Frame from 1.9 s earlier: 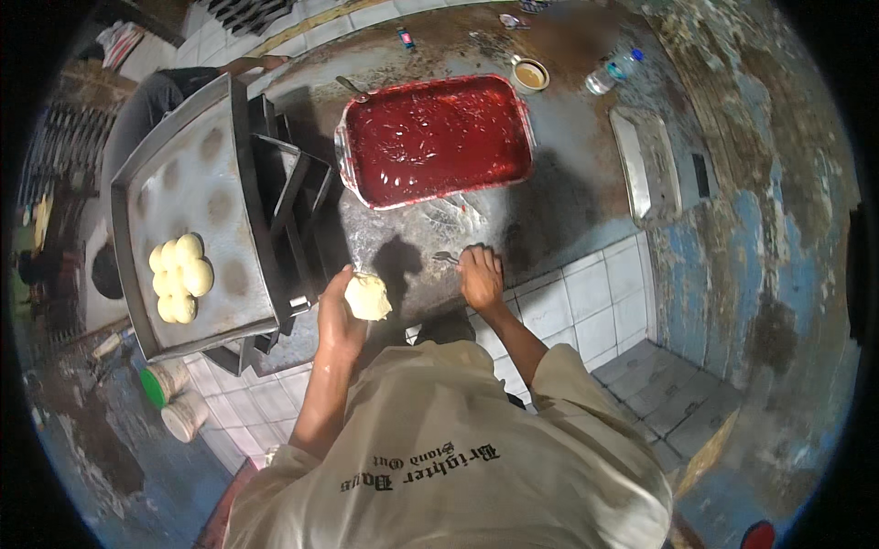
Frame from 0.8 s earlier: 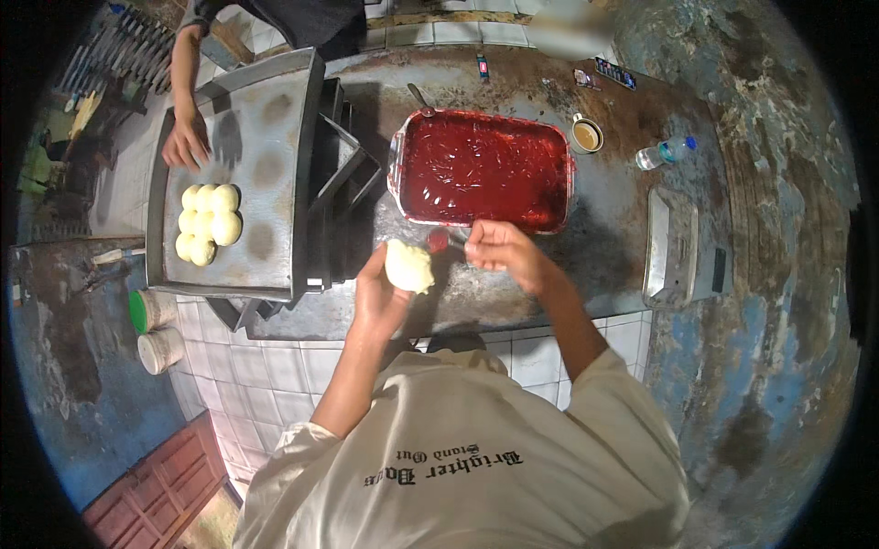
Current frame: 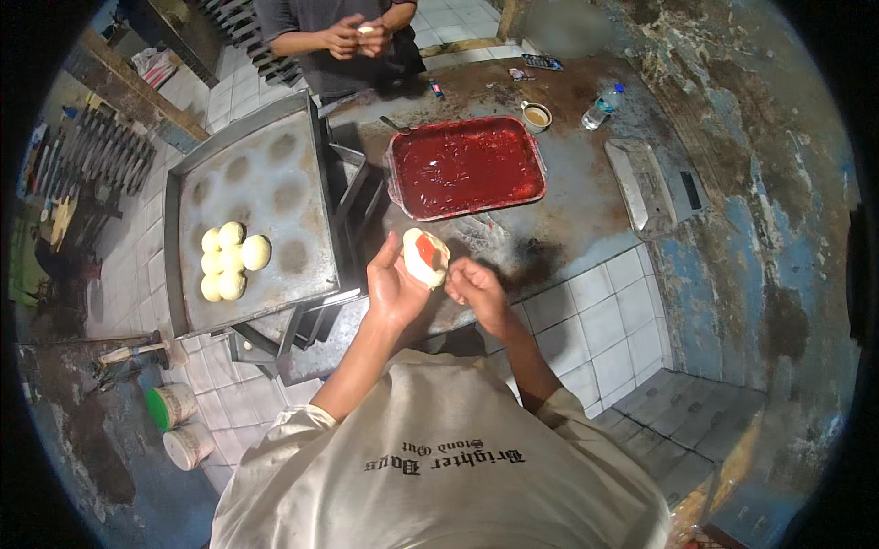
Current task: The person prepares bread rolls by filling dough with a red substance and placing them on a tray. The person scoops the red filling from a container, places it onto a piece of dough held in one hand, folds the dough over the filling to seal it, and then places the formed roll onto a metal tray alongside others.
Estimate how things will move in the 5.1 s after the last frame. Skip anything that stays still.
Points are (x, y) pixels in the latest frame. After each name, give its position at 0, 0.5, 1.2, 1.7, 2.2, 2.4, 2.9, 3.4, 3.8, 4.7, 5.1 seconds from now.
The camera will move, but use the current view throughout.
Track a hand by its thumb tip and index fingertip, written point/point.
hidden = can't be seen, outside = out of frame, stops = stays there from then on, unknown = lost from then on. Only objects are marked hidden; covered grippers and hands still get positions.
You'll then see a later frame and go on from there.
metal spoon: (445, 270) hidden hidden (485, 283) stops
pale dough ball: (424, 257) (405, 267) (426, 275) (432, 249) (455, 218) (468, 215) (439, 235) (410, 257) (346, 307) (304, 221) (291, 191)
left hand: (385, 233)/(416, 231) (357, 246)/(398, 245) (404, 301)/(404, 267) (418, 260)/(427, 213) (447, 191)/(437, 167) (488, 218)/(481, 167) (432, 237)/(440, 218) (380, 254)/(395, 253) (309, 318)/(317, 285) (218, 381)/(222, 375) (271, 280)/(266, 267)
right hand: (459, 273)/(451, 276) (428, 253)/(412, 246) (432, 288)/(428, 266) (446, 258)/(440, 226) (481, 232)/(470, 203) (487, 227)/(480, 204) (470, 241)/(465, 218) (420, 283)/(410, 265) (333, 318)/(317, 299) (268, 225)/(261, 205) (297, 238)/(299, 227)

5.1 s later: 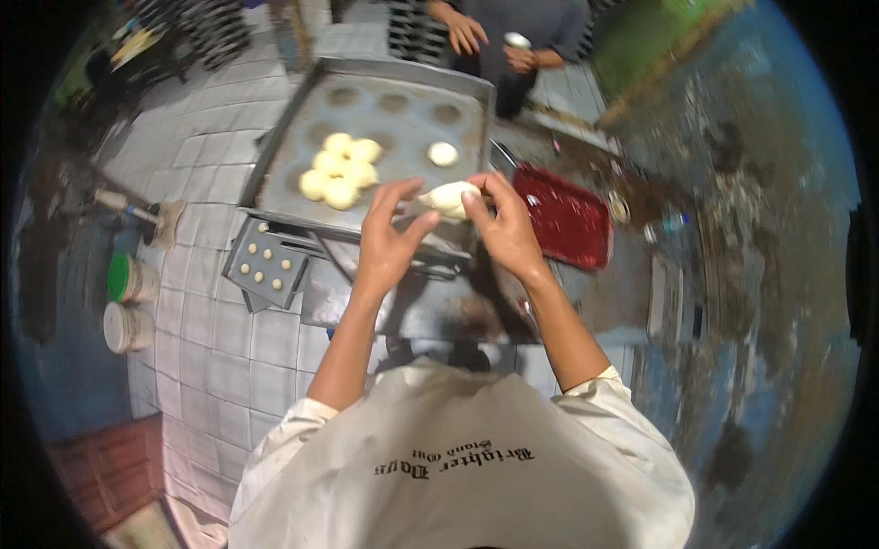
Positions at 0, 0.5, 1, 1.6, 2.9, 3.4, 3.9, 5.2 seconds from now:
metal spoon: (529, 318) (525, 303) (534, 284) (546, 257) hidden hidden (536, 311) (536, 311)
pale dough ball: (450, 199) (522, 283) (496, 292) (522, 269) (493, 248) (509, 222) (561, 211) (528, 222)
left hand: (431, 213)/(427, 200) (505, 258)/(520, 266) (478, 262)/(491, 270) (506, 251)/(517, 252) (482, 248)/(470, 202) (525, 231)/(537, 189) (586, 215)/(596, 187) (539, 206)/(545, 203)
right hand: (467, 194)/(467, 187) (530, 298)/(524, 298) (550, 264)/(553, 261) (557, 262)/(558, 262) (514, 276)/(507, 246) (530, 225)/(532, 197) (570, 205)/(571, 192) (553, 221)/(553, 209)

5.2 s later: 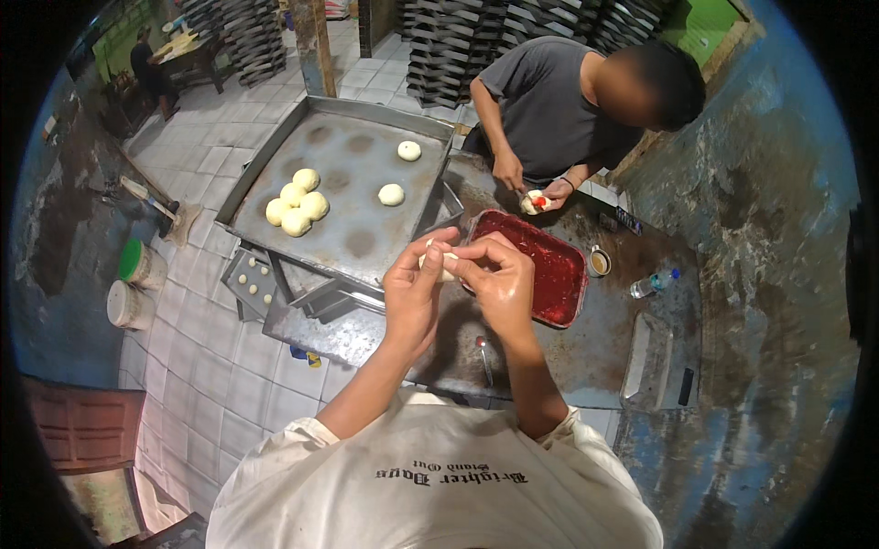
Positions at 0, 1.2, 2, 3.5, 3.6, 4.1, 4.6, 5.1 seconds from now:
metal spoon: (485, 360) (485, 360) (485, 360) (484, 353) (488, 351) (516, 304) (498, 290) (493, 315)
pale dough ball: (442, 264) (361, 233) stops
pale dough ball: (315, 206) (315, 206) (363, 213) (423, 333) (423, 330) (418, 336) (429, 325) (484, 293)
left hand: (431, 245)/(445, 243) (198, 311)/(201, 303) (300, 248)/(303, 240) (410, 314)/(413, 312) (407, 312)/(412, 310) (403, 314)/(407, 312) (413, 308)/(418, 303) (486, 290)/(486, 277)
right hand: (450, 262)/(453, 250) (355, 197)/(361, 178) (382, 204)/(376, 207) (482, 373)/(489, 369) (487, 369)/(493, 366) (513, 321)/(514, 319) (506, 299)/(505, 294) (490, 333)/(494, 333)

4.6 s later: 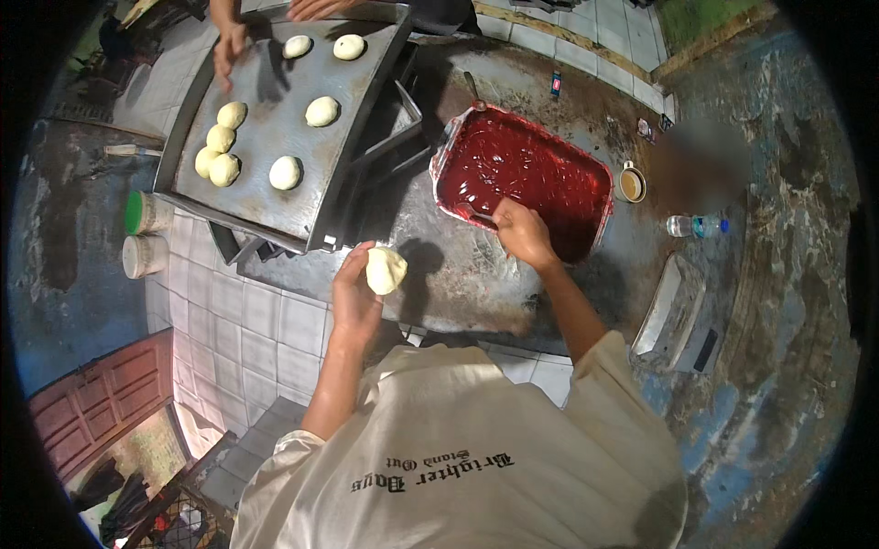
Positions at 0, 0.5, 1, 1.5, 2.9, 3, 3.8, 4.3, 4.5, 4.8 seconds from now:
metal spoon: (485, 217) (465, 257) hidden hidden hidden hidden hidden hidden hidden hidden
pale dough ball: (385, 270) (443, 240) (441, 256) (334, 278) (194, 264) (198, 255) (229, 249) (262, 97) stops
left hand: (362, 251)/(371, 241) (447, 235)/(451, 214) (415, 226)/(440, 212) (326, 296)/(324, 255) (176, 250)/(188, 228) (187, 243)/(205, 222) (205, 230)/(233, 226) (178, 280)/(178, 268) (171, 315)/(173, 311) (161, 318)/(164, 312)
right hand: (500, 224)/(499, 218) (468, 274)/(474, 274) (472, 248)/(466, 223) (356, 287)/(350, 260) (191, 269)/(192, 246) (194, 271)/(189, 244) (232, 254)/(237, 226) (262, 126)/(268, 95) (279, 77)/(295, 59) (265, 90)/(273, 62)

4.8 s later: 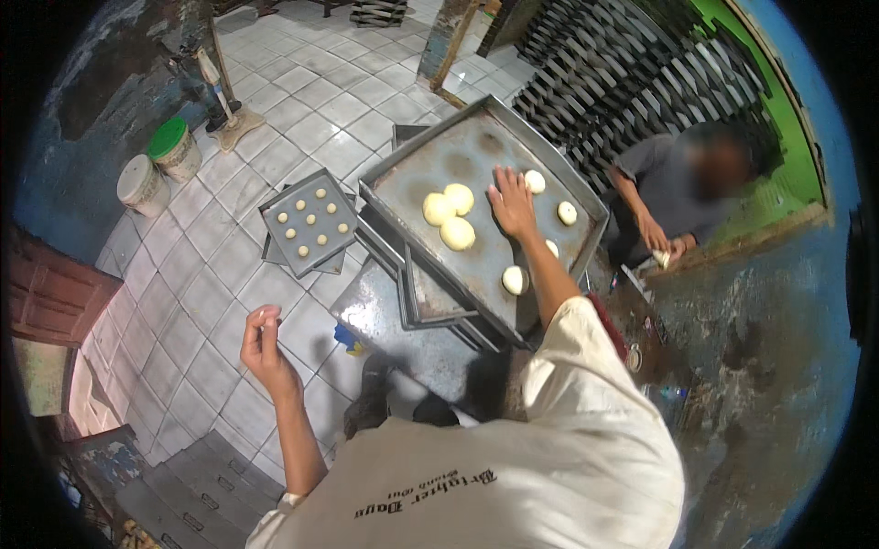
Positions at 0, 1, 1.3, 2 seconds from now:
pale dough ball: (457, 233) (524, 371) (510, 391) (506, 374)
left hand: (268, 319)/(274, 315) (550, 363)/(549, 367) (537, 370)/(537, 382) (517, 345)/(524, 353)
right hand: (486, 186)/(496, 165) (566, 373)/(558, 368) (521, 403)/(528, 400) (546, 351)/(549, 348)

